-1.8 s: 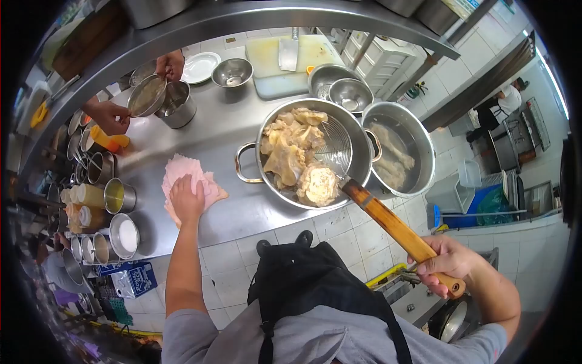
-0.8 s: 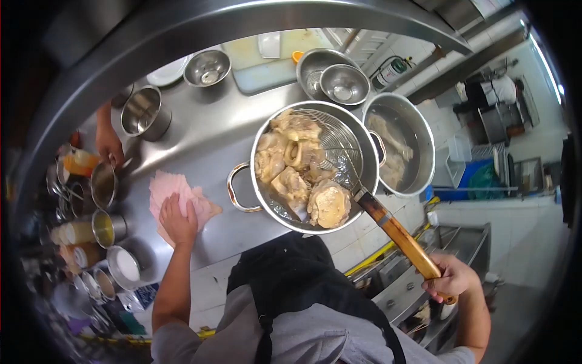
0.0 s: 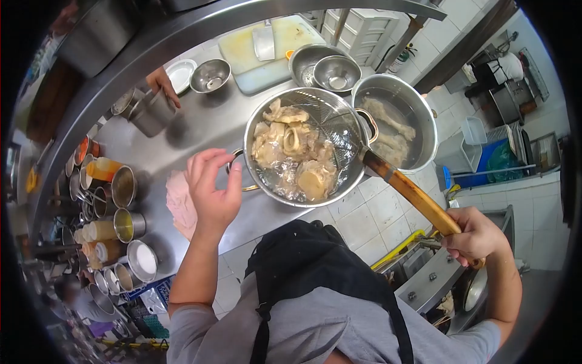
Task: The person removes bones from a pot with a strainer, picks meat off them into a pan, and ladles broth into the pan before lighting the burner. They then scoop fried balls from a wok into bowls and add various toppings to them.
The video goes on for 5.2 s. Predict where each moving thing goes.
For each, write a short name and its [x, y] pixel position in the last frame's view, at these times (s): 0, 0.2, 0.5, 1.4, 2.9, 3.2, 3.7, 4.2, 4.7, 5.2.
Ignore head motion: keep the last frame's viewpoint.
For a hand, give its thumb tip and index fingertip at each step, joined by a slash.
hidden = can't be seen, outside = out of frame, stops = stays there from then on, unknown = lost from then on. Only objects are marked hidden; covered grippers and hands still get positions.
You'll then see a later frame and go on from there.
wire strainer with wooden handle: [375, 164] [381, 159] [381, 165] [375, 176] [373, 171] [375, 175] [399, 149] stops
round hollow marrow bone: [294, 141] [293, 143] [293, 154] [309, 158] [298, 133] [349, 125] [527, 162] [526, 262] [519, 291] [493, 284]
left hand: [236, 167]/[232, 159] [259, 171]/[255, 161] [288, 170]/[282, 155] [286, 176]/[304, 151] [277, 122]/[285, 125] [322, 102]/[333, 109] [536, 142]/[511, 141] [539, 261]/[533, 261] [523, 285]/[517, 284] [435, 224]/[431, 224]
right hand: [448, 244]/[443, 239] [449, 244]/[442, 236] [452, 247]/[442, 236] [449, 253]/[438, 246] [446, 223]/[444, 198] [441, 200]/[454, 174] [510, 198]/[544, 164] [531, 260]/[543, 251] [517, 291]/[524, 288] [490, 284]/[495, 284]

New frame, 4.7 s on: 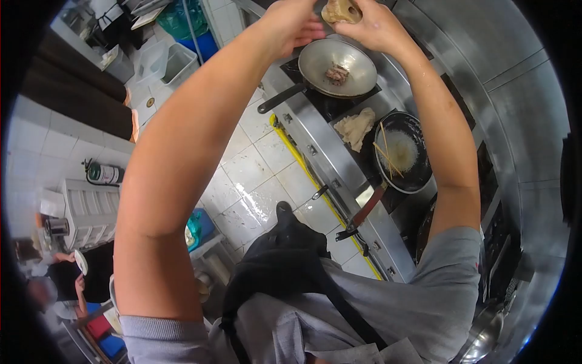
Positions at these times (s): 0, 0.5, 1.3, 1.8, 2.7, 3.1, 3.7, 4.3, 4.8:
round hollow marrow bone: [340, 11] [330, 44] [223, 95] [149, 207] [161, 225] [157, 228] [164, 229] [170, 248] [172, 300]
left hand: outside/[322, 16] [219, 214]/[221, 217] [190, 218]/[184, 214] [167, 228]/[153, 225] [167, 235]/[164, 234] [168, 235]/[164, 236] [177, 242]/[173, 240] [174, 256]/[175, 257] [177, 309]/[178, 306]
right hand: [338, 22]/outside [330, 51]/[332, 37] [240, 82]/[210, 81] [168, 214]/[134, 202] [154, 216]/[147, 217] [163, 225]/[151, 217] [174, 214]/[175, 212] [175, 233]/[171, 230] [178, 300]/[157, 288]

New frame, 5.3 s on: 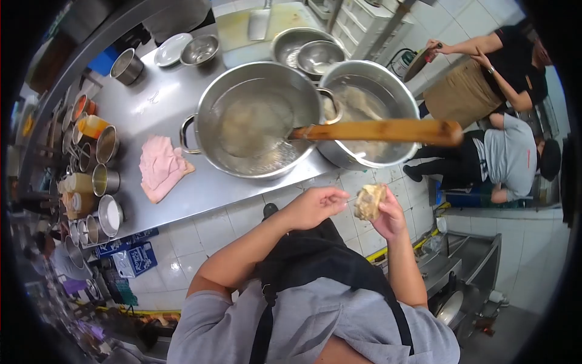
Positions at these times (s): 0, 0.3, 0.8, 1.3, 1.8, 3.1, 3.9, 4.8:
wire strainer with wooden handle: [323, 132] [323, 132] [323, 132] [323, 132] [323, 132] [303, 151] [295, 109] [293, 136]
round hollow marrow bone: [368, 202] [379, 210] [403, 202] [385, 212] [430, 189] hidden hidden hidden
left hand: [343, 207]/[347, 200] [235, 221]/[245, 211] [248, 219]/[259, 198] [376, 227]/[389, 204] [389, 210]/[390, 198] [158, 169]/[149, 162] [166, 159]/[157, 152] [166, 158]/[157, 152]
right hand: [380, 206]/[375, 184] [386, 210]/[382, 200] [406, 208]/[413, 194] [398, 228]/[403, 209] [435, 192]/[437, 184] [345, 185]/[339, 164] [374, 149]/[337, 106] [334, 144]/[337, 136]

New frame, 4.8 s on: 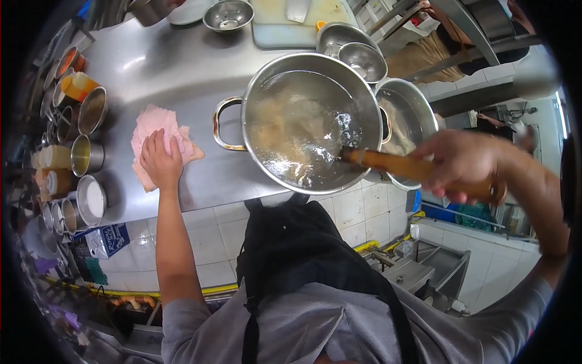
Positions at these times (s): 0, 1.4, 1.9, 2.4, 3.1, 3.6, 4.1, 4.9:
wire strainer with wooden handle: [364, 157] [380, 184] [385, 187] [391, 182] [382, 168] [371, 169] [378, 187] [374, 180]
angular meaty bone: hidden [359, 112] [326, 104] [310, 98] [358, 107] [382, 138] [257, 43] [265, 67]
left hand: [172, 140]/[161, 130] [240, 92]/[232, 61] [312, 112]/[320, 79] [305, 96]/[296, 71] [343, 129]/[348, 83] [330, 175]/[374, 172] [244, 59]/[215, 34] [227, 60]/[223, 54]
right hand: [432, 194]/[419, 177] [442, 265]/[427, 235] [446, 263]/[431, 236] [460, 252]/[441, 228] [443, 202]/[431, 201] [428, 217]/[410, 189] [439, 270]/[443, 260] [443, 260]/[431, 218]

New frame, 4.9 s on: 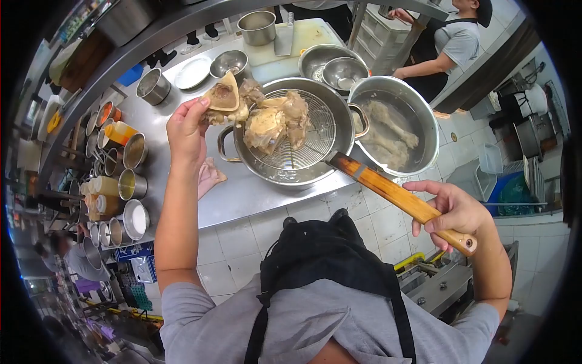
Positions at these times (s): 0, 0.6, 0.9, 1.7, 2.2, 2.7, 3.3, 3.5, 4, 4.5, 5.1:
wire strainer with wooden handle: [350, 167] [351, 166] [355, 163] [369, 144] [368, 138] stops
angular meaty bone: [230, 99] [229, 108] [244, 119] [310, 236] [368, 257] [346, 261] [337, 299] [344, 314] [391, 353] [469, 335] [498, 304]
small scrap of meat: hidden hidden hidden hidden hidden hidden hidden hidden [401, 324] [467, 324] [479, 317]
left hand: [204, 100]/[205, 97] [199, 109]/[212, 100] [212, 127]/[226, 113] [328, 292]/[296, 240] [391, 297]/[354, 277] [358, 300]/[337, 282] [350, 332]/[335, 318] [361, 343]/[348, 332] outside [485, 333]/[477, 335] [509, 300]/[503, 303]
right hand: [430, 228]/[409, 187] [433, 224]/[409, 191] [441, 208]/[413, 179] [429, 142]/[403, 141] [431, 242]/[425, 234] [390, 251]/[379, 250] [365, 284]/[355, 291] [363, 293]/[355, 301] [402, 323]/[400, 325] [467, 325]/[467, 326] [479, 319]/[477, 320]

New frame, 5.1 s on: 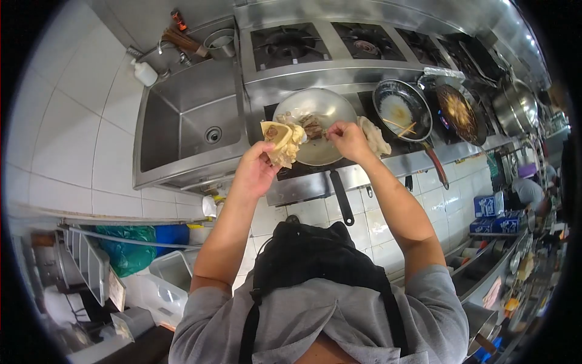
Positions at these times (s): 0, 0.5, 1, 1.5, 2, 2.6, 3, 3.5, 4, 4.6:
angular meaty bone: [283, 141] [267, 150] [330, 183] [378, 214] [392, 289] [370, 351] outside outside hidden hidden
small scrap of meat: [326, 136] [334, 122] hidden hidden hidden hidden hidden hidden hidden hidden
left hand: [270, 143]/[277, 139] [256, 156]/[263, 148] [322, 183]/[328, 176] [374, 214]/[383, 210] [391, 305]/[400, 292] [371, 362]/[377, 356] [347, 276]/[345, 269] [336, 269]/[330, 269] [369, 247]/[366, 243] [429, 234]/[426, 232]
right hand: [329, 134]/[330, 132] [340, 131]/[339, 130] [342, 186]/[342, 181] [400, 226]/[402, 223] [397, 305]/[405, 301] [373, 363]/[379, 356] outside outside [486, 363]/[480, 357] [492, 350]/[492, 347]

